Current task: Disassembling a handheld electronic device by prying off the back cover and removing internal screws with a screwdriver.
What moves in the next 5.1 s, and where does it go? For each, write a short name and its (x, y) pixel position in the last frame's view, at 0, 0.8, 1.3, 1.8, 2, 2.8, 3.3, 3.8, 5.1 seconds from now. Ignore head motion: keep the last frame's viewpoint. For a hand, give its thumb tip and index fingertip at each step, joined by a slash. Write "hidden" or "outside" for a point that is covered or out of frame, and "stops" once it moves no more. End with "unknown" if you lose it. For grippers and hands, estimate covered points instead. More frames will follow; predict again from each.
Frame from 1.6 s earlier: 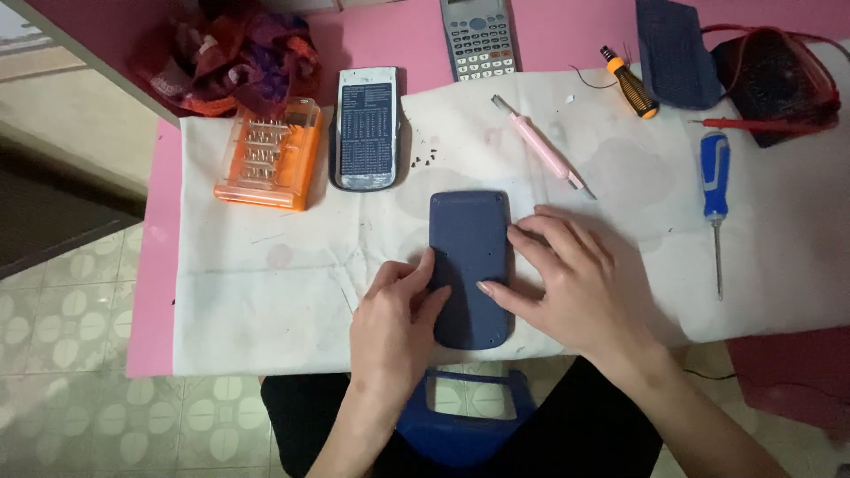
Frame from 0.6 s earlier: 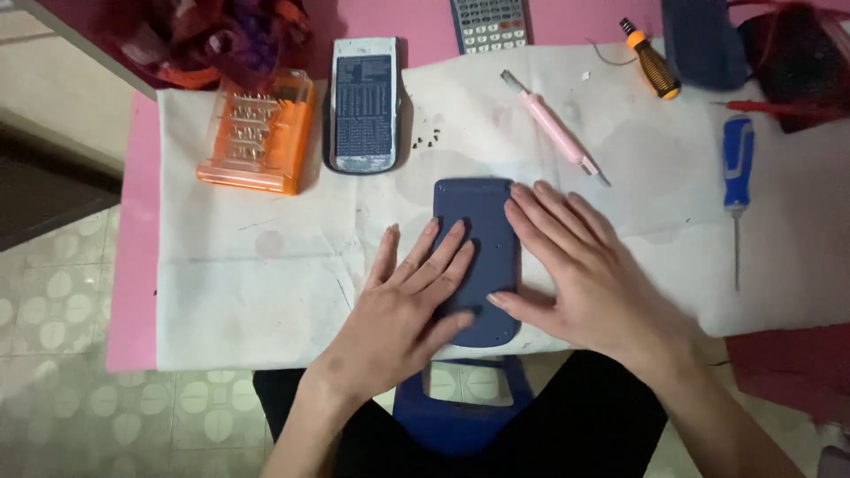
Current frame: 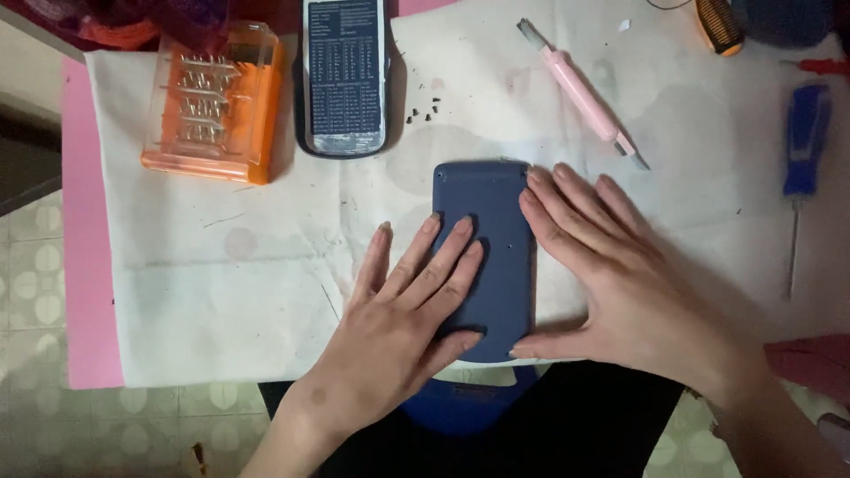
dark blue calculator body: (483, 262) (487, 269) (480, 264) (480, 264) (480, 266) (470, 270) (468, 262) (427, 276) (423, 276)
left hand: (480, 334)/(483, 249) (536, 287)/(517, 189) (516, 250)/(507, 186) (500, 316)/(514, 210) (499, 314)/(513, 212) (452, 324)/(503, 275) (534, 253)/(509, 232) (466, 320)/(487, 287) (482, 309)/(496, 264)
right hand: (514, 350)/(519, 193) (507, 362)/(512, 195) (518, 350)/(518, 196) (508, 362)/(519, 195) (508, 359)/(519, 198) (537, 251)/(485, 171) (555, 232)/(482, 173) (520, 330)/(516, 218) (505, 315)/(511, 223)

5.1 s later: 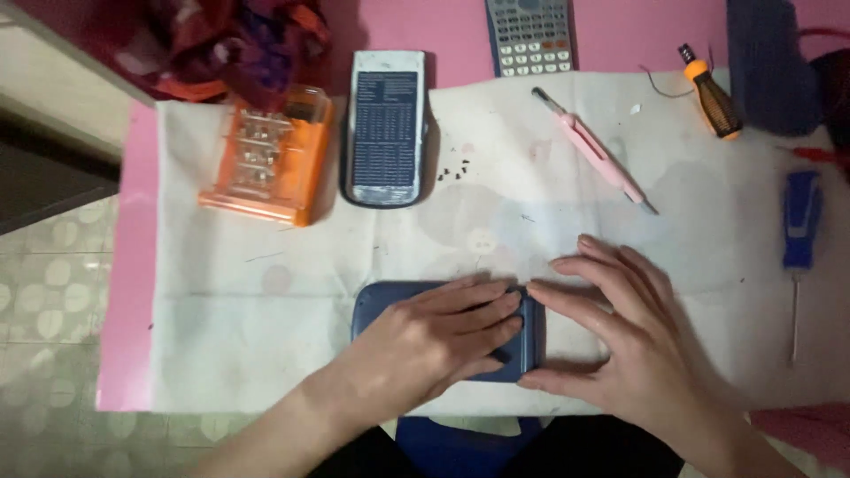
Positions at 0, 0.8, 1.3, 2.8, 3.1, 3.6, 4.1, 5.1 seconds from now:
dark blue calculator body: (448, 331) (447, 352) (450, 352) (449, 356) (448, 355) (445, 353) (448, 346) (450, 337)
tiny black screw: (465, 162) hidden hidden hidden hidden hidden (531, 298) (525, 287)
left hand: (504, 368)/(518, 325) (500, 388)/(518, 344) (504, 390)/(520, 342) (508, 402)/(502, 359) (506, 403)/(499, 359) (504, 427)/(505, 354) (502, 407)/(500, 347) (504, 396)/(504, 339)
right hand: (523, 375)/(534, 287) (478, 176)/(460, 174) (479, 170)/(479, 174) (544, 280)/(552, 284) (533, 293)/(539, 285) (535, 301)/(531, 286) (536, 309)/(535, 298) (535, 294)/(524, 290)

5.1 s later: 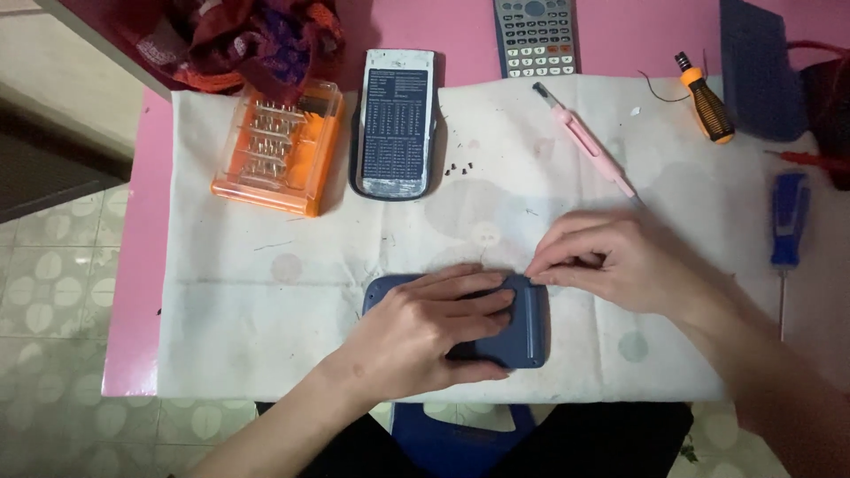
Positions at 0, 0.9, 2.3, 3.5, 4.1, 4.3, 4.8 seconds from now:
right hand: (538, 280)/(527, 276) (536, 278)/(534, 276) (546, 289)/(537, 277) (552, 285)/(528, 285) stops

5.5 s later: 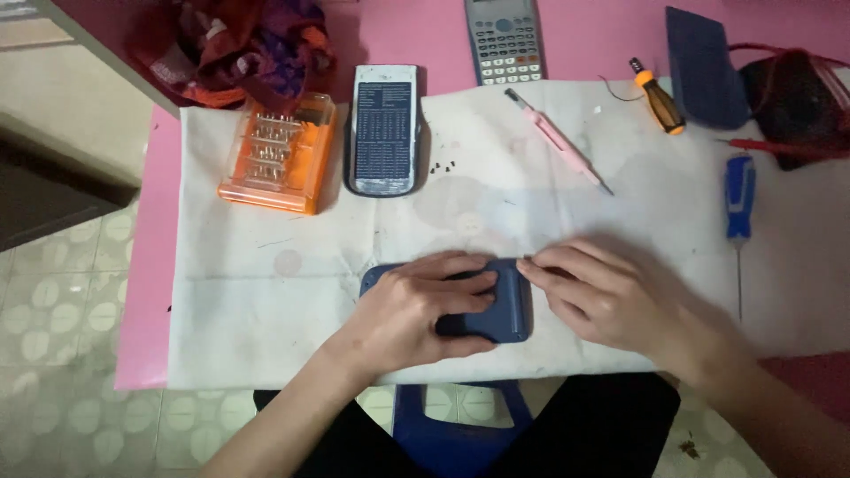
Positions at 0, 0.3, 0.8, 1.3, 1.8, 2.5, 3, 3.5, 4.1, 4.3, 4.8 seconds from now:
blue and grey screwdriver: (738, 222) (736, 223) (722, 186) (612, 186) (605, 186) (603, 190) (578, 223) (563, 260) (549, 255) (550, 244) (541, 259)
right hand: (543, 279)/(524, 267) (725, 168)/(759, 193) (737, 152)/(783, 96) (638, 140)/(693, 108) (625, 146)/(679, 109) (626, 152)/(676, 115) (568, 225)/(607, 172) (569, 274)/(611, 220) (579, 233)/(520, 215) (540, 240)/(513, 187) (542, 241)/(535, 239)

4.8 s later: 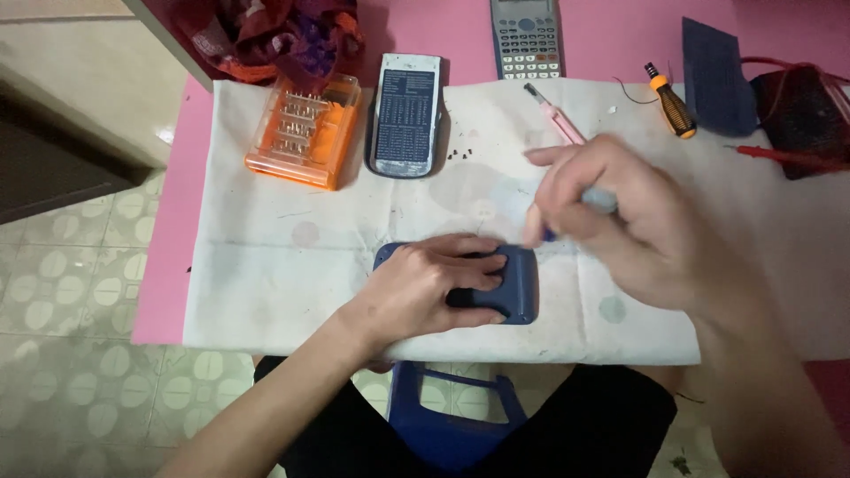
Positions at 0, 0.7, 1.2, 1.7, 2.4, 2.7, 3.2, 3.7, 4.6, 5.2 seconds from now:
blue and grey screwdriver: (558, 226) (619, 247) (561, 255) (544, 236) (569, 222) (588, 224) (569, 230) (564, 221) (578, 242) (582, 220)
right hand: (559, 209)/(551, 211) (558, 230)/(533, 208) (564, 266)/(518, 239) (587, 216)/(514, 201) (557, 181)/(574, 203) (662, 196)/(563, 227) (575, 209)/(559, 214) (588, 224)/(571, 124) (611, 252)/(619, 234) (601, 224)/(610, 178)

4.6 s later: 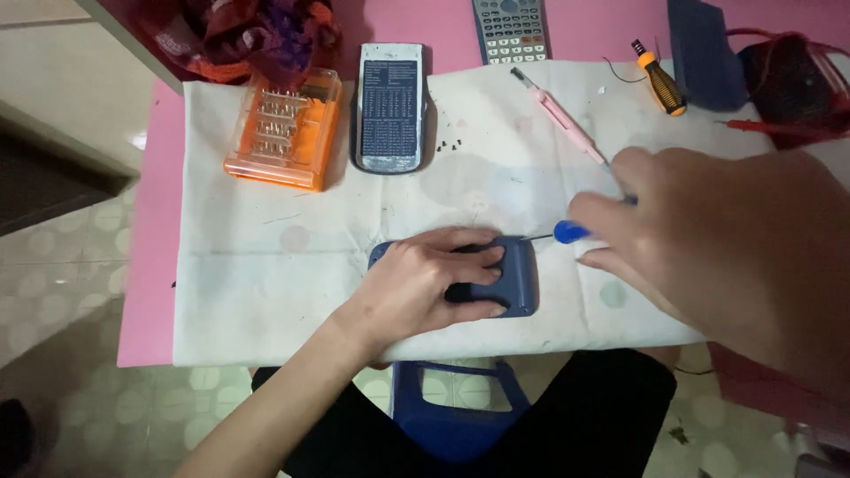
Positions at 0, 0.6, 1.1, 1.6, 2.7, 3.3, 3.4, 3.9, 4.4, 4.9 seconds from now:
blue and grey screwdriver: (576, 230) (580, 208) (568, 231) (570, 224) (557, 200) (564, 207) (565, 207) (569, 196) (556, 209) (543, 223)
left hand: (499, 310)/(501, 280) (496, 310)/(503, 278) (498, 307)/(496, 278) (500, 307)/(498, 279) (500, 313)/(499, 276) (501, 311)/(498, 276) (500, 313)/(499, 274) (503, 312)/(485, 296) (504, 313)/(506, 278) (506, 305)/(511, 261)
right hand: (611, 238)/(618, 219) (600, 211)/(607, 163) (627, 218)/(631, 234) (614, 213)/(617, 218) (561, 202)/(512, 179) (554, 240)/(600, 192) (559, 233)/(607, 194) (545, 219)/(598, 173) (594, 236)/(572, 247) (605, 187)/(603, 228)

